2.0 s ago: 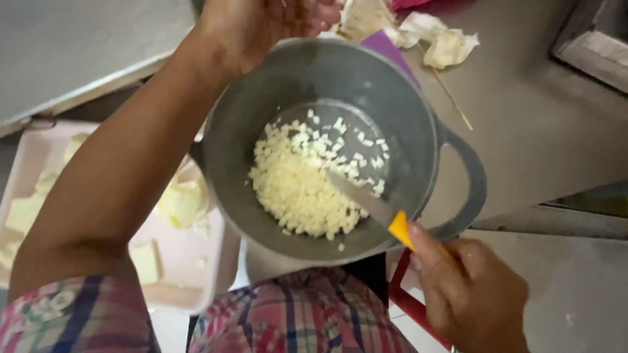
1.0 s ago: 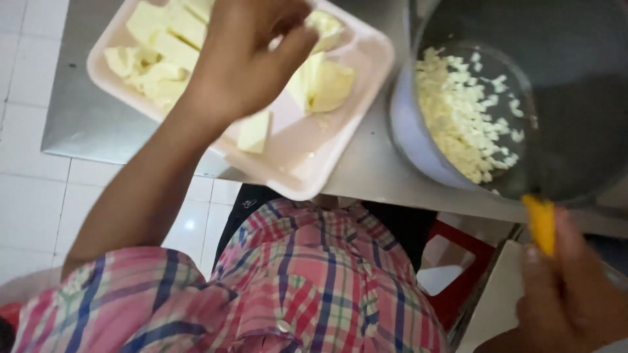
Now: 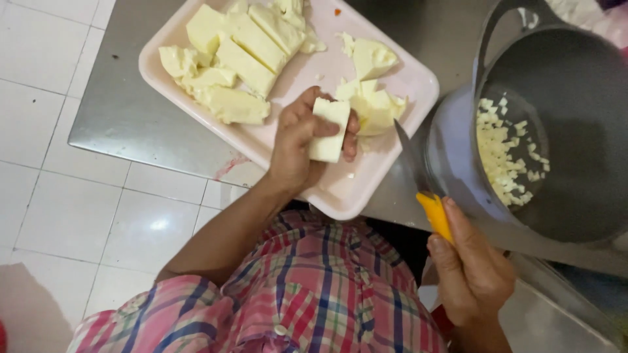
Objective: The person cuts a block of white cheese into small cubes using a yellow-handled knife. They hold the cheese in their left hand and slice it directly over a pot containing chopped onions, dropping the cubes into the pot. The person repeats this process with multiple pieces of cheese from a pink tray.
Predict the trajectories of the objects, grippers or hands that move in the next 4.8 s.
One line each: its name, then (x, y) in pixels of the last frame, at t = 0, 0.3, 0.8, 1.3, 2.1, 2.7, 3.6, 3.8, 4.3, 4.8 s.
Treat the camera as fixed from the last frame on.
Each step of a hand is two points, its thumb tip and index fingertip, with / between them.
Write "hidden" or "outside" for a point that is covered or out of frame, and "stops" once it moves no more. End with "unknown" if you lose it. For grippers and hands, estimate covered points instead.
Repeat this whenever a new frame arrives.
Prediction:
yellow-handled knife: (427, 196) (406, 182) (392, 172) (385, 169) (380, 168) (383, 171) (461, 193) (519, 228) (576, 205) (564, 184)
white cheese slice: (329, 130) (360, 123) (368, 124) (376, 129) (371, 128) (369, 127) (434, 151) (460, 177) (530, 162) (528, 159)
left hand: (337, 132)/(331, 111) (333, 83)/(370, 88) (330, 89)/(394, 71) (362, 122)/(406, 89) (365, 128)/(385, 92) (365, 127)/(382, 92) (412, 90)/(487, 104) (476, 121)/(535, 147) (549, 110)/(600, 130) (557, 109)/(588, 130)
right hand: (434, 237)/(453, 207) (411, 227)/(427, 198) (395, 215)/(409, 185) (390, 211)/(402, 181) (386, 211)/(397, 178) (389, 216)/(400, 180) (481, 244)/(487, 204) (543, 264)/(558, 235) (617, 241)/(620, 210) (619, 203)/(592, 188)

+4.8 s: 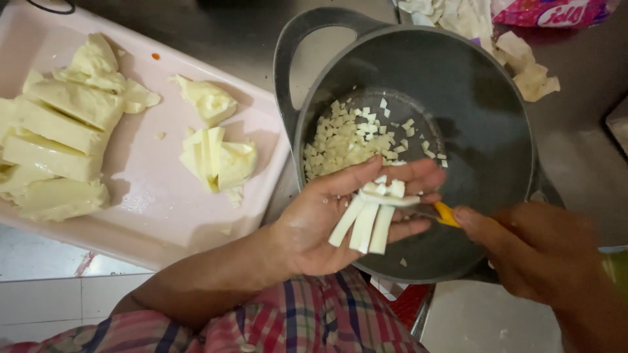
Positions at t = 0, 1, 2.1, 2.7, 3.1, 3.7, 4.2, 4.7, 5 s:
yellow-handled knife: (438, 212) (460, 219) (473, 245) (461, 237) (442, 231) (474, 215) (463, 217) (425, 232) (427, 231)
white cheese slice: (367, 218) (365, 211) (355, 196) (365, 209) (364, 218) (364, 213) (363, 211) (365, 209) (366, 205)
left hand: (379, 161)/(432, 165) (368, 153)/(399, 171) (345, 140)/(402, 131) (362, 143)/(428, 161) (364, 144)/(432, 168) (365, 151)/(426, 164) (363, 144)/(420, 157) (365, 147)/(427, 156) (362, 144)/(425, 152)
right hand: (492, 226)/(460, 217) (496, 252)/(487, 202) (512, 289)/(495, 231) (510, 292)/(489, 239) (502, 276)/(471, 234) (518, 260)/(499, 203) (513, 276)/(491, 215) (475, 258)/(447, 236) (476, 266)/(456, 212)

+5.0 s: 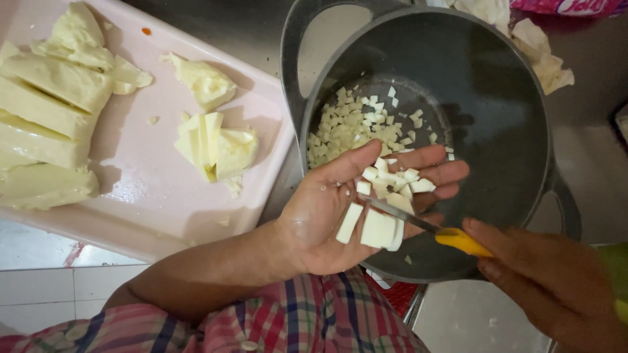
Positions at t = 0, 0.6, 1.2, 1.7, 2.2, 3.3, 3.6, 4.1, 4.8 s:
yellow-handled knife: (439, 233) (435, 229) (420, 236) (442, 252) (469, 220) hidden hidden hidden (436, 252)
white cheese slice: (379, 208) (379, 198) (380, 193) (404, 187) hidden hidden hidden hidden hidden
white cheese slice: (186, 144) (186, 144) (186, 144) (186, 144) (186, 144) (186, 144) (199, 140) (218, 133) (151, 173)
left hand: (378, 143)/(444, 154) (374, 142)/(440, 147) (370, 137)/(436, 140) (392, 124)/(460, 126) (455, 219)/(475, 183) (430, 169)/(458, 143) (257, 133)/(234, 98) (223, 155)/(213, 107) (135, 127)/(164, 123)
right hand: (489, 272)/(470, 215) (479, 275)/(463, 215) (464, 270)/(446, 230) (480, 287)/(475, 245) (508, 269)/(504, 218) unknown

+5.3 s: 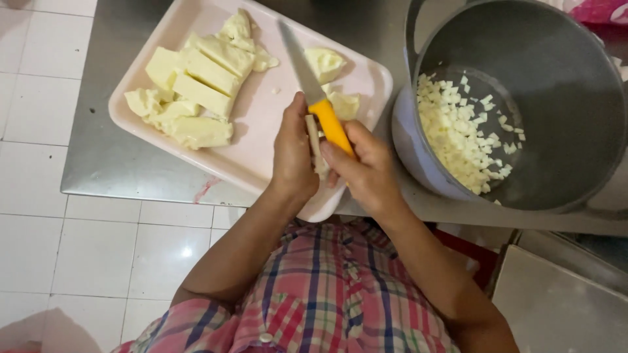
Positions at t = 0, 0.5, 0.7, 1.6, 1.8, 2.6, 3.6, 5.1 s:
yellow-handled knife: (319, 105) (351, 69) (306, 92) (321, 77) (312, 76) (316, 101) (300, 81) (346, 169)
white cheese slice: (314, 142) (325, 124) (302, 119) (299, 123) (293, 131) (273, 121) (287, 151) (298, 144)
left hand: (299, 94)/(324, 111) (269, 109)/(256, 65) (281, 115)/(297, 88) (253, 101)/(302, 82) (275, 114)/(304, 93) (229, 99)/(274, 73) (263, 132)/(287, 133) (253, 120)/(313, 112)
right hand: (326, 147)/(328, 140) (329, 127)/(340, 124) (308, 141)/(317, 133) (309, 134)/(319, 118) (298, 136)/(311, 123) (318, 149)/(321, 136) (297, 126)/(299, 120) (365, 201)/(358, 169)

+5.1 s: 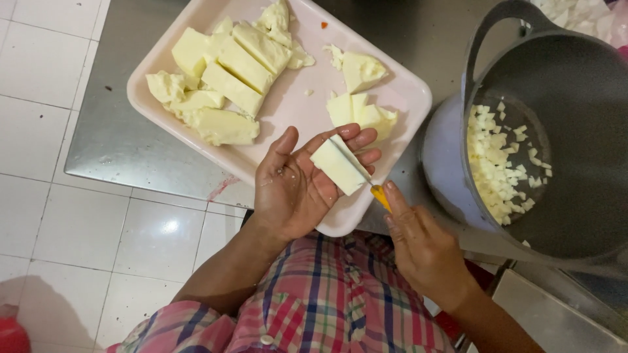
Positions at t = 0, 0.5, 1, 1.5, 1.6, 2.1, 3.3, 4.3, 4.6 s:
yellow-handled knife: (375, 187) (373, 192) (369, 193) (368, 190) (368, 189) (365, 190) (361, 181) (358, 132) (419, 144)
white cheese slice: (341, 165) (339, 166) (337, 166) (336, 163) (338, 166) (338, 161) (331, 161) (342, 158) (361, 168)
left hand: (291, 129)/(354, 127) (287, 126)/(355, 125) (287, 126)/(351, 126) (286, 127)/(349, 124) (290, 129)/(352, 127) (317, 147)/(345, 124) (312, 122)/(335, 126) (333, 127)/(367, 114) (354, 144)/(385, 127)
right hand: (388, 222)/(390, 191) (389, 229)/(391, 195) (385, 230)/(385, 193) (384, 228)/(384, 192) (383, 226)/(381, 191) (381, 230)/(381, 188) (377, 223)/(383, 186) (363, 187)/(360, 153) (411, 200)/(399, 166)

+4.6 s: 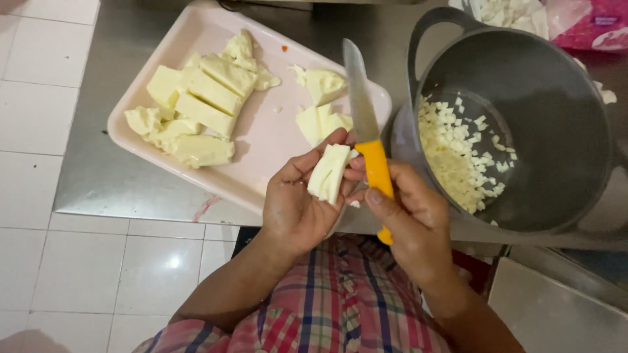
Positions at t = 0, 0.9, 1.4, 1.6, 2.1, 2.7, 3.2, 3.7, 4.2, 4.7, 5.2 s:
yellow-handled knife: (369, 143) (471, 211) (484, 197) (503, 187) (499, 185) (500, 184) (537, 175) (539, 204) (578, 195) (571, 199) (542, 204)
white cheese slice: (329, 174) (427, 166) (457, 155) (456, 154) (465, 158) (466, 153) (457, 159) (474, 143) (468, 142) (383, 108) (482, 139)
left hand: (319, 152)/(345, 134) (422, 139)/(454, 125) (459, 130)/(484, 119) (458, 126)/(483, 116) (468, 132)/(493, 120) (459, 123)/(490, 123) (462, 136)/(466, 128) (477, 112)/(478, 97) (481, 120)/(485, 105) (406, 114)/(404, 79) (470, 98)/(518, 96)
right hand: (368, 194)/(356, 166) (494, 257)/(496, 212) (510, 244)/(506, 198) (522, 231)/(522, 187) (523, 229)/(523, 183) (524, 226)/(523, 177) (553, 220)/(559, 169) (563, 244)/(562, 196) (603, 236)/(594, 183) (588, 239)/(588, 191) (569, 247)/(568, 204)

